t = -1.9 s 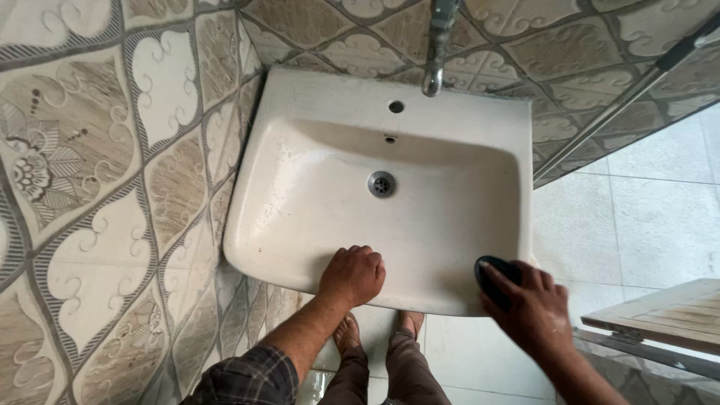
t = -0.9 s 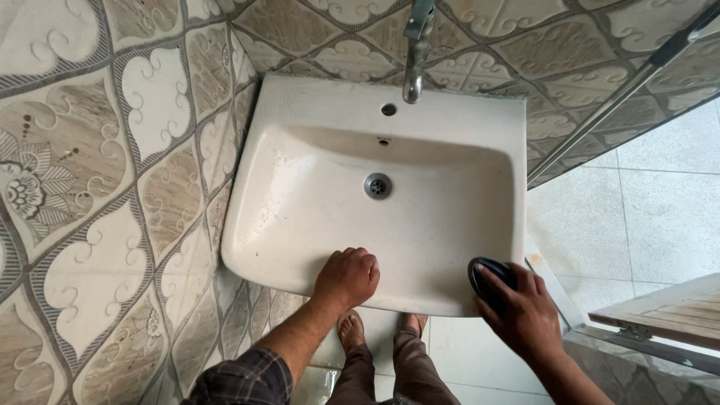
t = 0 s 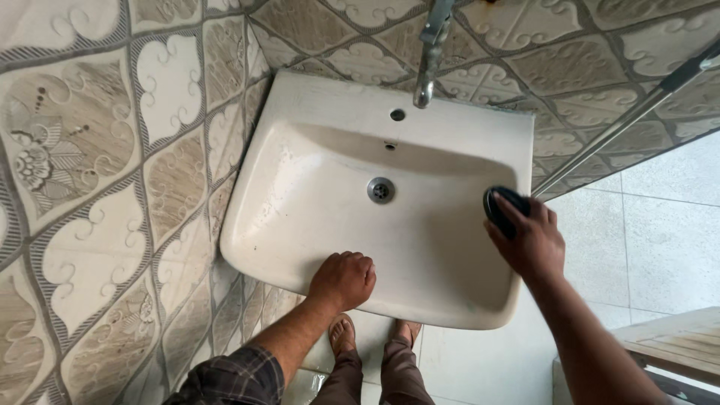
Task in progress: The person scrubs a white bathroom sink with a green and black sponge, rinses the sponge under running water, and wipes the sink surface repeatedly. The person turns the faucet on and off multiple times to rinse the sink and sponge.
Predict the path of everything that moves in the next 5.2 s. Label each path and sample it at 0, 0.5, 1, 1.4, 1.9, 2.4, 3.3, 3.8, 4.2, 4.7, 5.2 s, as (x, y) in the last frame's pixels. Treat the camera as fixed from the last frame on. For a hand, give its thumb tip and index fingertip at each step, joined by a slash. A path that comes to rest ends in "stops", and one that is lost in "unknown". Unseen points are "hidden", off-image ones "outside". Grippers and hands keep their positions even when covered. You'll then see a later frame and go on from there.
green and black scrub brush: (505, 209) (506, 194) (512, 200) (491, 278) (494, 278) (494, 264) (525, 169) (522, 229) (513, 279) (530, 141) (455, 120)
left hand: (372, 268)/(365, 273) (372, 266)/(366, 272) (372, 265)/(365, 269) (372, 265)/(365, 271) (374, 263)/(366, 271) (373, 261)/(365, 268) (387, 263)/(364, 220) (387, 260)/(363, 217) (383, 268)/(367, 220) (382, 273)/(371, 224) (377, 268)/(376, 216)
right hand: (486, 228)/(498, 197) (490, 212)/(498, 182) (493, 219)/(504, 188) (474, 292)/(482, 260) (472, 293)/(480, 261) (479, 283)/(484, 250) (507, 192)/(515, 160) (507, 253)/(510, 219) (500, 304)/(500, 267) (514, 160)/(525, 132) (446, 147)/(445, 125)

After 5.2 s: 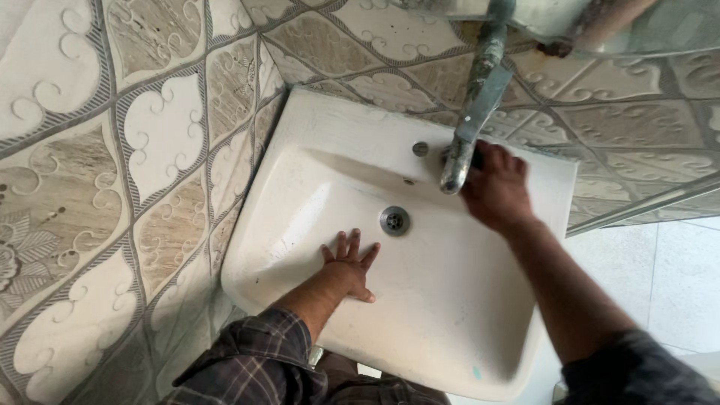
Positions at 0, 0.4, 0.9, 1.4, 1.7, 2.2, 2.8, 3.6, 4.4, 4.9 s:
green and black scrub brush: (472, 159) (534, 160) (535, 170) (536, 200) (377, 156) (457, 164) (487, 253) (439, 224) (428, 223) (431, 231)
metal faucet lever: (484, 102) (484, 102) (484, 102) (484, 102) (484, 102) (484, 102) (484, 102) (497, 95) (513, 96) (524, 122)
left hand: (371, 304)/(377, 245) (370, 304)/(376, 244) (371, 304)/(377, 244) (374, 305)/(379, 244) (368, 306)/(379, 247) (370, 296)/(376, 250) (368, 222)/(366, 226) (491, 134)/(503, 59) (539, 141)/(524, 102) (511, 127)/(516, 77)
right hand: (459, 186)/(462, 161) (520, 187)/(520, 156) (512, 195)/(511, 162) (519, 225)/(524, 192) (377, 185)/(371, 158) (460, 181)/(455, 154) (510, 233)/(490, 232) (445, 195)/(449, 183) (431, 177)/(443, 164) (444, 176)/(431, 174)

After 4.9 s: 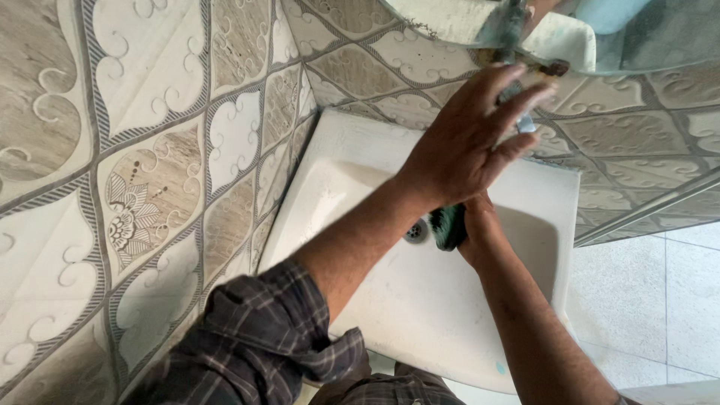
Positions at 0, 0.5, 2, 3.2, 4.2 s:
green and black scrub brush: (448, 225) (451, 215) (452, 251) (421, 254) (421, 254)
metal faucet lever: (525, 124) (512, 115) stops
left hand: (516, 130)/(520, 91) (444, 178)/(445, 166) (422, 210)/(433, 213) (412, 169)/(420, 167) (391, 149)/(388, 125)
right hand: (460, 176)/(447, 176) (458, 188)/(448, 182) (471, 224)/(454, 230) (455, 171)/(434, 169) (476, 199)/(485, 173)

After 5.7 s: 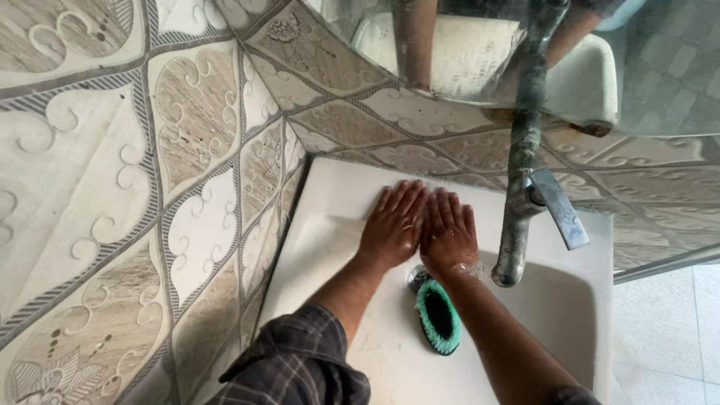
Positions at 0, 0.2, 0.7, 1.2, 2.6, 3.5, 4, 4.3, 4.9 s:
left hand: (422, 218)/(424, 188) (357, 198)/(352, 168) (428, 232)/(431, 197) (434, 228)/(441, 195) (388, 208)/(371, 180) (361, 189)/(339, 160) (343, 211)/(330, 179) (323, 293)/(312, 260) (452, 233)/(470, 240)
right hand: (428, 228)/(432, 198) (501, 244)/(530, 216) (449, 238)/(457, 205) (493, 240)/(500, 207) (428, 224)/(445, 194) (491, 221)/(517, 195) (451, 239)/(464, 199) (456, 243)/(449, 231) (486, 234)/(482, 246)

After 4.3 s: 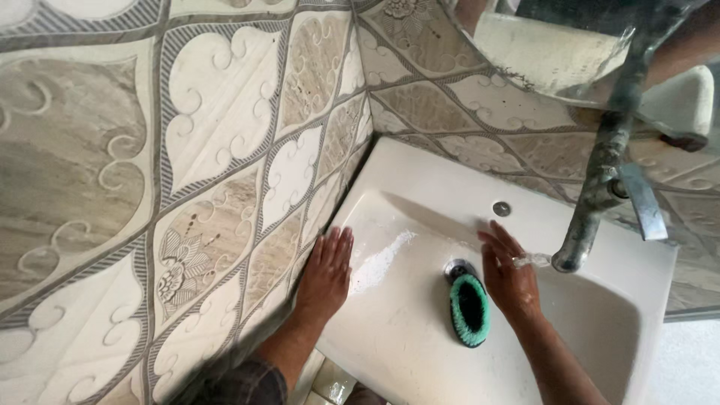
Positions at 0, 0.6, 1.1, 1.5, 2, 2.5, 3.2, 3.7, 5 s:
green and black scrub brush: (469, 309) (469, 309) (469, 309) (469, 309) (453, 316) (501, 332) (479, 315) (489, 337) (489, 337)
left hand: (352, 267)/(350, 234) (485, 240)/(501, 250) (366, 248)/(369, 227) (375, 348)/(375, 308) (353, 314)/(339, 274) (342, 322)/(349, 290) (391, 373)/(388, 339) (460, 286)/(466, 287) (493, 237)/(507, 238)
right hand: (487, 248)/(482, 238) (519, 246)/(514, 254) (384, 223)/(376, 221) (420, 307)/(412, 309) (446, 319)/(448, 295) (430, 336)/(434, 308) (477, 312)/(474, 300) (514, 252)/(505, 251) (524, 234)/(518, 238)

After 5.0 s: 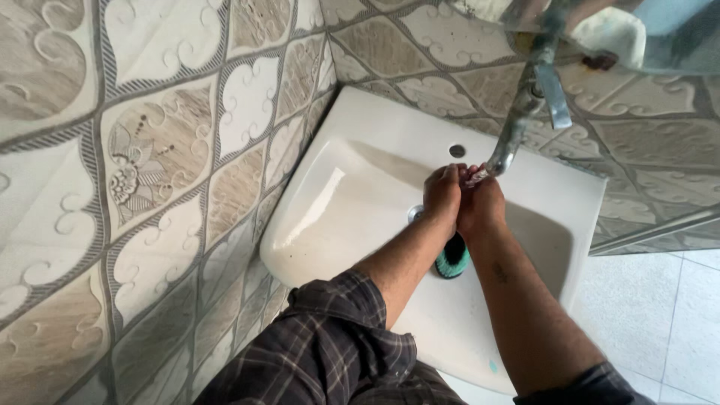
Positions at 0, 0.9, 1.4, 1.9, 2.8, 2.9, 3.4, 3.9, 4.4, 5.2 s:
green and black scrub brush: (452, 254) (452, 254) (452, 254) (452, 254) (452, 254) (452, 254) (447, 251) (429, 236) (438, 185) (371, 213)
left hand: (452, 166)/(466, 168) (315, 213)/(326, 216) (371, 328)/(367, 310) (381, 324)/(372, 306) (344, 279)/(347, 262) (341, 280)/(344, 264) (348, 287)/(357, 262) (370, 271)/(375, 247) (452, 188)/(442, 180) (375, 219)/(368, 205)
right hand: (482, 166)/(476, 169) (329, 224)/(315, 233) (378, 302)/(389, 292) (450, 334)/(457, 310) (357, 320)/(366, 298) (423, 330)/(435, 310) (426, 267)/(450, 245) (416, 242)/(443, 217) (463, 199)/(462, 187) (516, 166)/(508, 158)

